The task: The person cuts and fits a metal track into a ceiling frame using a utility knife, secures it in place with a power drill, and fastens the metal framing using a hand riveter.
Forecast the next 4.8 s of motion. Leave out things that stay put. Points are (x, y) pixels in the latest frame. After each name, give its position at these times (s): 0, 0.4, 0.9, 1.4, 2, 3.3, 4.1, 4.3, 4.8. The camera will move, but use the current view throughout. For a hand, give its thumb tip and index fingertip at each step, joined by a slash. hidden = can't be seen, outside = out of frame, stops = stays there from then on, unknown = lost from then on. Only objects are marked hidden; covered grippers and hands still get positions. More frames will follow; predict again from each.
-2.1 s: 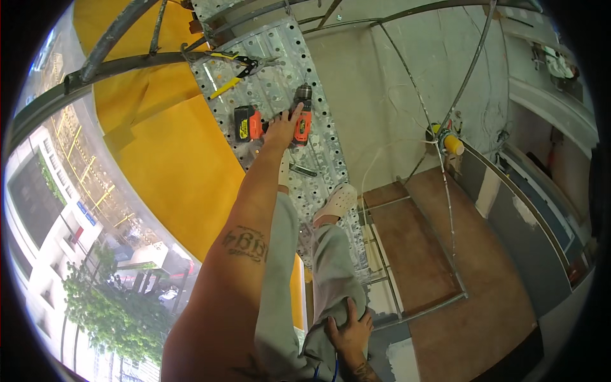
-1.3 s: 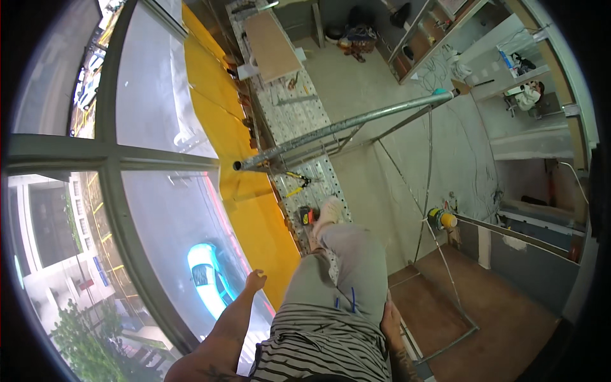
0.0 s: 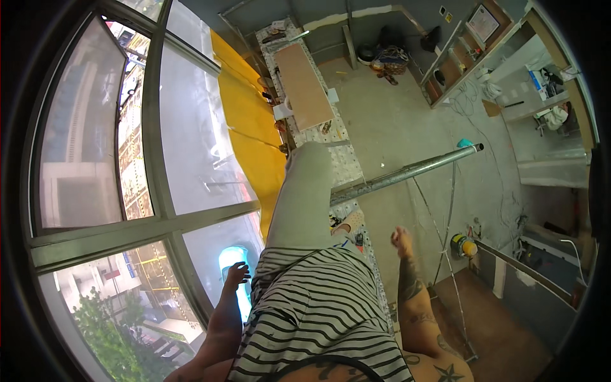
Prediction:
black hand riveter with yellow handles: hidden hidden hidden hidden hidden (273, 74) (275, 86) (272, 84) (248, 87)
tan rectangular drywall board: (303, 86) (303, 86) (303, 86) (309, 104) (307, 90) (302, 85) (299, 81) (300, 82) (303, 85)
left hand: (247, 266)/(245, 263) (249, 204)/(249, 201) (280, 115)/(278, 117) (289, 110)/(288, 111) (284, 107)/(285, 107) (272, 77)/(267, 79) (276, 90)/(276, 94) (268, 88)/(268, 91) (243, 92)/(243, 95)
right hand: (398, 227)/(394, 231) (381, 261)/(378, 263) (340, 136)/(338, 141) (328, 127)/(327, 140) (330, 110)/(329, 120) (333, 116)/(331, 123) (319, 115)/(318, 123) (321, 117)/(318, 124) (315, 129)/(315, 134)

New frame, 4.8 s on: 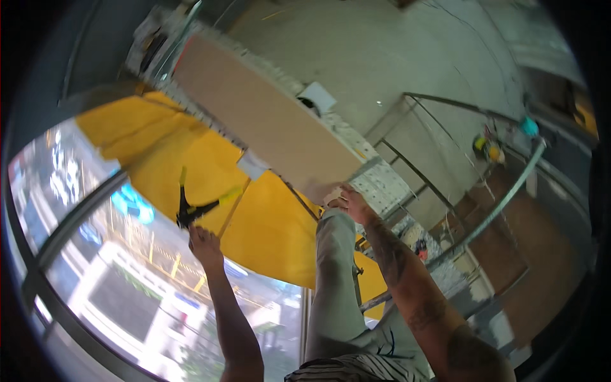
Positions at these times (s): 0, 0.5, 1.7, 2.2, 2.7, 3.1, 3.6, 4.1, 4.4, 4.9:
black hand riveter with yellow handles: (189, 210) (431, 315) (408, 343) (413, 341) (405, 347) (452, 349) (472, 352) (468, 350) (465, 347) (445, 336)
tan rectangular drywall board: (263, 115) (284, 129) (284, 129) hidden hidden hidden hidden hidden hidden hidden
left hand: (190, 228)/(198, 234) (392, 351)/(371, 353) (537, 287)/(537, 280) (503, 292)/(500, 288) (500, 274)/(498, 276) (499, 323)/(498, 319) (485, 353)/(486, 352) (480, 351)/(480, 351) (474, 350)/(474, 349) (462, 295)/(461, 294)
right hand: (340, 191)/(336, 186) (421, 328)/(458, 310) (410, 345)/(405, 340) (417, 340)/(411, 339) (409, 344)/(406, 343) (457, 346)/(454, 343) (473, 354)/(471, 351) (468, 353)/(466, 349) (463, 349)/(462, 348) (447, 337)/(442, 336)

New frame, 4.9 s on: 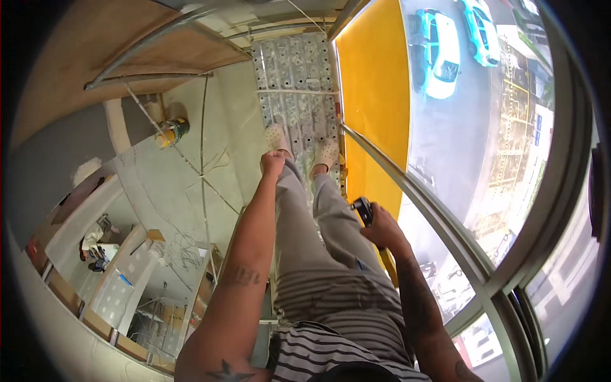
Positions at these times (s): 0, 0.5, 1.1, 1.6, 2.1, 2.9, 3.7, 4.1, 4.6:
black hand riveter with yellow handles: (367, 216) (356, 214) (357, 159) (204, 335) hidden hidden hidden hidden hidden
left hand: (282, 156)/(283, 157) (286, 148)/(273, 146) (357, 249)/(349, 232) (150, 305)/(176, 285) unknown
right hand: (364, 226)/(373, 209) (354, 225)/(362, 210) (334, 165)/(357, 144) unknown

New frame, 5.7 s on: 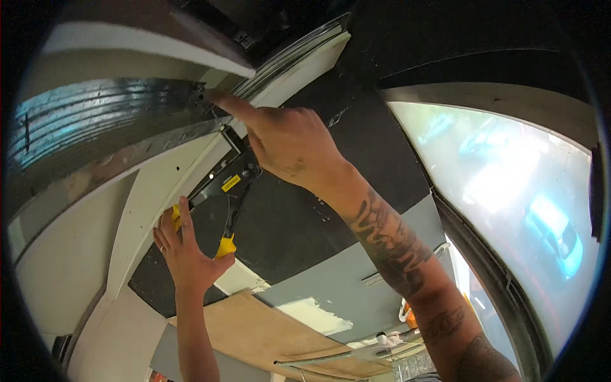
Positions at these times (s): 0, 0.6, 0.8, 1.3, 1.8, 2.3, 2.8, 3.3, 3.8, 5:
black hand riveter with yellow handles: (227, 184) (230, 189) (220, 189) (230, 193) (232, 180) (226, 187) (232, 192) (247, 219) (302, 312) (323, 370)
small silver blind rivet: (219, 121) (215, 124) (214, 124) (219, 134) (217, 129) (214, 125) (216, 131) (227, 161) (281, 246) (312, 337)
left hand: (218, 252)/(182, 198) (222, 265)/(184, 203) (213, 269)/(180, 199) (220, 261)/(185, 207) (230, 245)/(189, 203) (218, 262)/(182, 201) (241, 269)/(193, 210) (255, 288)/(204, 239) (349, 368)/(336, 333) (324, 374)/(328, 356)
right hand: (256, 129)/(238, 95) (250, 108)/(232, 91) (246, 107)/(229, 92) (257, 107)/(236, 97) (254, 110)/(243, 93) (254, 112)/(236, 92) (260, 112)/(243, 93) (272, 125)/(269, 108) (302, 333)/(302, 295) (423, 334)/(423, 326)

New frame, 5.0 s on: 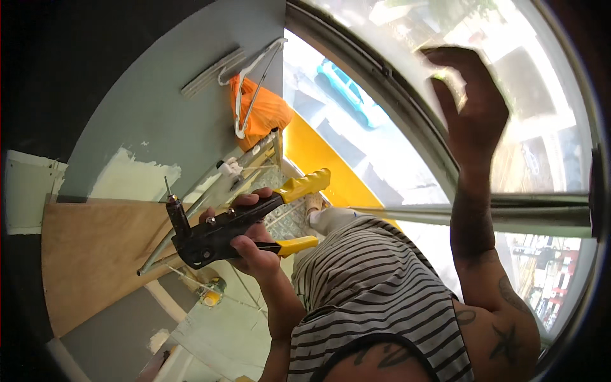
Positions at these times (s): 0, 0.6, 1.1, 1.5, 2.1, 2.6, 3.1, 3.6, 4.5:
black hand riveter with yellow handles: (227, 232) (249, 25) hidden hidden hidden hidden hidden hidden hidden
small silver blind rivet: (167, 184) outside hidden hidden hidden hidden hidden hidden hidden
left hand: (237, 236)/(211, 205) (254, 36)/outside unknown

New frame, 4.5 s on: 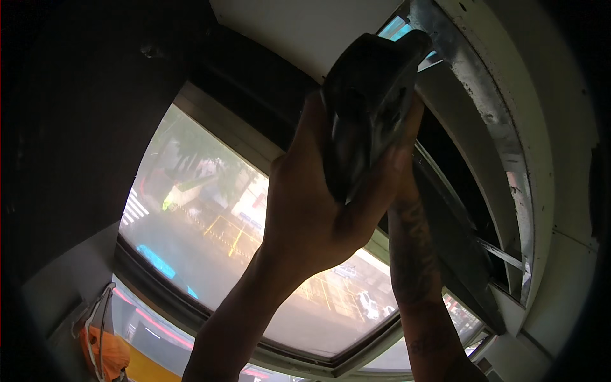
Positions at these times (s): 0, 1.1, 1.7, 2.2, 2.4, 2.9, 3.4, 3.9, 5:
black hand riveter with yellow handles: (368, 107) (318, 105) (288, 63) (310, 31) (300, 20) (313, 2) outside hidden hidden
small silver blind rivet: hidden (377, 27) (347, 9) (387, 12) hidden hidden hidden hidden hidden
left hand: (398, 161)/(351, 96) (361, 132)/(340, 102) (266, 73)/(316, 27) (272, 13)/(347, 2) outside outside (376, 115)/(471, 72) (366, 43)/(376, 27) unknown
right hand: (366, 73)/(368, 64) (345, 75)/(348, 71) (330, 65)/(331, 57) (338, 63)/(339, 54) (334, 65)/(338, 51) (64, 276)/(155, 52) unknown

